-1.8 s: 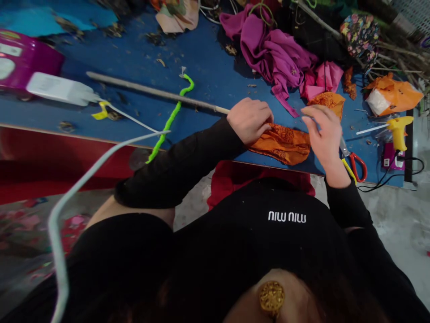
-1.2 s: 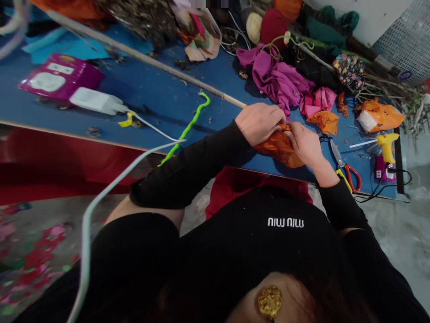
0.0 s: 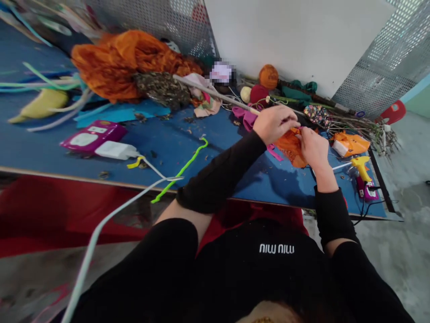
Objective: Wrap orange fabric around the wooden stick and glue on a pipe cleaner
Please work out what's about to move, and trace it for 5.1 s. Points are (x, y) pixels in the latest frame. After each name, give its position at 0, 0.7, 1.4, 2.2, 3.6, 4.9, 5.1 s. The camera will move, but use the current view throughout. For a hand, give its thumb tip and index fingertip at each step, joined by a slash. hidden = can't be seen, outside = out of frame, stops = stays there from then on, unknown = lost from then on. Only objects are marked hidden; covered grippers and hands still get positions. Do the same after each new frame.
wooden stick: (239, 103) (231, 122) (216, 119) (237, 117) (232, 133) (212, 130) (209, 133)
orange fabric strip: (292, 145) (288, 150) (293, 140) (304, 149) (292, 155) (281, 152) (280, 156)
left hand: (293, 121)/(291, 126) (284, 134)/(287, 135) (280, 125)/(281, 127) (296, 139)/(294, 141) (283, 153)/(286, 145) (264, 138)/(269, 145) (255, 142)/(264, 151)
right hand: (299, 135)/(299, 137) (289, 137)/(292, 132) (323, 165)/(329, 163) (311, 158)/(317, 147) (303, 160)/(297, 158) (305, 159)/(301, 158) (305, 158)/(301, 157)

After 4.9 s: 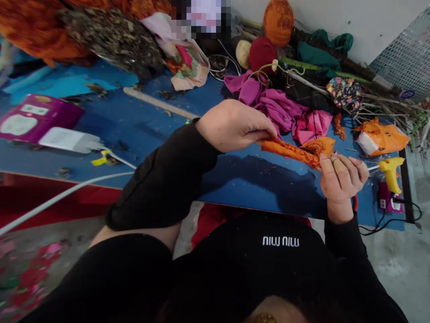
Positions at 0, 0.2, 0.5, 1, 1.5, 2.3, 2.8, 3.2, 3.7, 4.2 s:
wooden stick: (195, 118) (190, 122) (208, 123) (218, 132) (235, 131) (254, 133) (219, 122) (229, 132) (234, 126) (235, 129)
orange fabric strip: (292, 152) (291, 156) (293, 153) (297, 160) (307, 159) (295, 150) (298, 153) (304, 159) (305, 154) (308, 157)
left hand: (270, 134)/(276, 141) (257, 136)/(269, 147) (274, 132)/(286, 131) (285, 151)/(277, 147) (301, 153)/(305, 143) (281, 154)/(282, 115) (276, 142)/(278, 139) (298, 150)/(300, 138) (298, 140)/(300, 138) (298, 139)/(300, 137)
right hand: (323, 162)/(317, 158) (322, 161)/(317, 157) (323, 163)/(317, 159) (317, 161)/(311, 158) (316, 159)/(309, 153) (317, 162)/(314, 151) (316, 163)/(313, 150) (312, 161)/(308, 149) (312, 159)/(321, 139) (332, 152)/(330, 150)

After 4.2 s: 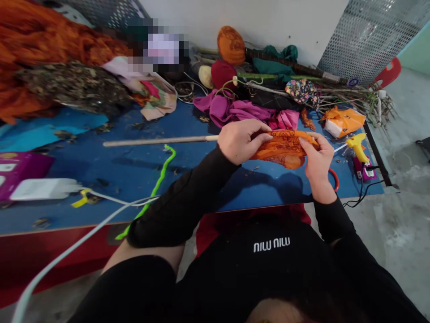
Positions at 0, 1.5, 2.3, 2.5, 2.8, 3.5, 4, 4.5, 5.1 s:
wooden stick: (208, 138) (210, 143) (203, 131) (209, 131) (217, 124) (222, 119) (222, 132) (221, 133) (206, 132)
orange fabric strip: (282, 148) (279, 137) (281, 145) (280, 145) (283, 145) (272, 136) (278, 146) (276, 147) (281, 147)
left hand: (268, 135)/(271, 134) (268, 128)/(276, 124) (273, 134)/(282, 132) (268, 135)/(283, 125) (280, 133)/(274, 131) (246, 137)/(236, 146) (274, 134)/(276, 133) (274, 129)/(275, 129) (277, 132)/(276, 131)
right hand: (300, 139)/(299, 138) (274, 164)/(266, 150) (285, 133)/(285, 131) (287, 132)/(287, 131) (289, 131)/(290, 131) (291, 129)/(291, 129) (283, 134)/(284, 132) (284, 131)/(280, 136) (288, 126)/(286, 143)

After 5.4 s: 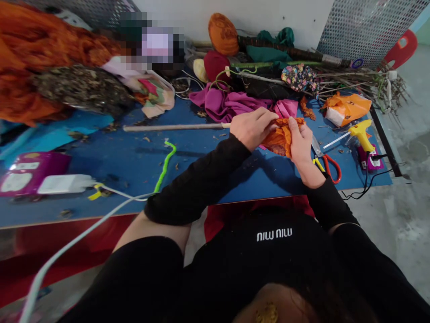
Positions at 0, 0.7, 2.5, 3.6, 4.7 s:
wooden stick: (208, 127) (214, 135) (191, 138) (205, 133) (206, 125)
left hand: (275, 123)/(276, 118) (278, 122)/(281, 124) (261, 122)/(262, 109) (264, 125)/(268, 122) (261, 123)/(264, 118)
right hand: (288, 116)/(287, 134) (285, 115)/(288, 132) (287, 113)/(286, 128) (282, 115)/(280, 127) (291, 112)/(286, 126)

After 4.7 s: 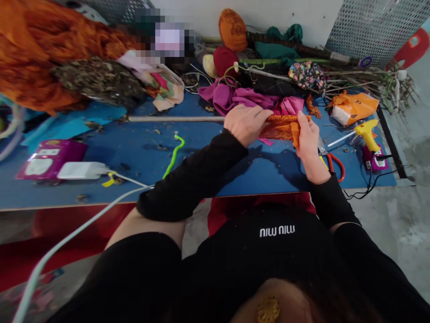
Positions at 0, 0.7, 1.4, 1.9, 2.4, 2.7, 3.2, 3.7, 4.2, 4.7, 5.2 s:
wooden stick: (214, 119) (218, 130) (219, 129) (217, 130) (205, 125) (215, 124) (182, 132) (223, 132) (210, 139) (211, 132) (215, 130)
left hand: (267, 119)/(270, 115) (277, 119)/(279, 108) (278, 117)/(281, 114) (280, 121)/(279, 123) (282, 121)/(281, 120) (274, 125)/(277, 120) (254, 135)/(252, 132) (271, 124)/(275, 122) (281, 124)/(285, 126) (278, 123)/(282, 121) (279, 122)/(281, 121)
right hand: (297, 110)/(291, 124) (290, 110)/(291, 128) (291, 110)/(292, 127) (287, 111)/(293, 130) (292, 109)/(290, 124) (299, 107)/(295, 124) (298, 109)/(296, 122) (296, 110)/(294, 123) (290, 110)/(290, 125) (290, 108)/(288, 123) (295, 106)/(294, 129)

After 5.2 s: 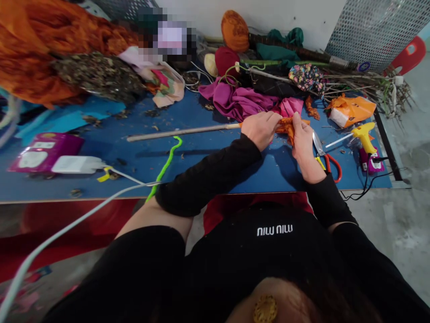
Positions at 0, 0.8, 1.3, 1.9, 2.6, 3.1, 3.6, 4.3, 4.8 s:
wooden stick: (214, 128) (214, 130) (220, 130) (199, 124) (225, 131) (228, 122) (223, 98) (229, 73) (227, 70)
orange fabric strip: (286, 127) (284, 127) (283, 126) (282, 125) (290, 129) (291, 126) (305, 93) (302, 37) (298, 27)
left hand: (278, 122)/(280, 122) (272, 124)/(276, 121) (270, 129)/(270, 127) (262, 132)/(256, 113) (289, 120)/(289, 125) (293, 115)/(296, 117) (299, 91)/(302, 90) (295, 34)/(298, 41) (290, 24)/(294, 26)
right hand: (294, 107)/(293, 130) (295, 108)/(288, 124) (299, 108)/(296, 124) (305, 108)/(299, 123) (298, 110)/(297, 125) (300, 106)/(300, 124) (229, 172)/(235, 147) (208, 213)/(210, 195) (208, 256)/(225, 243)

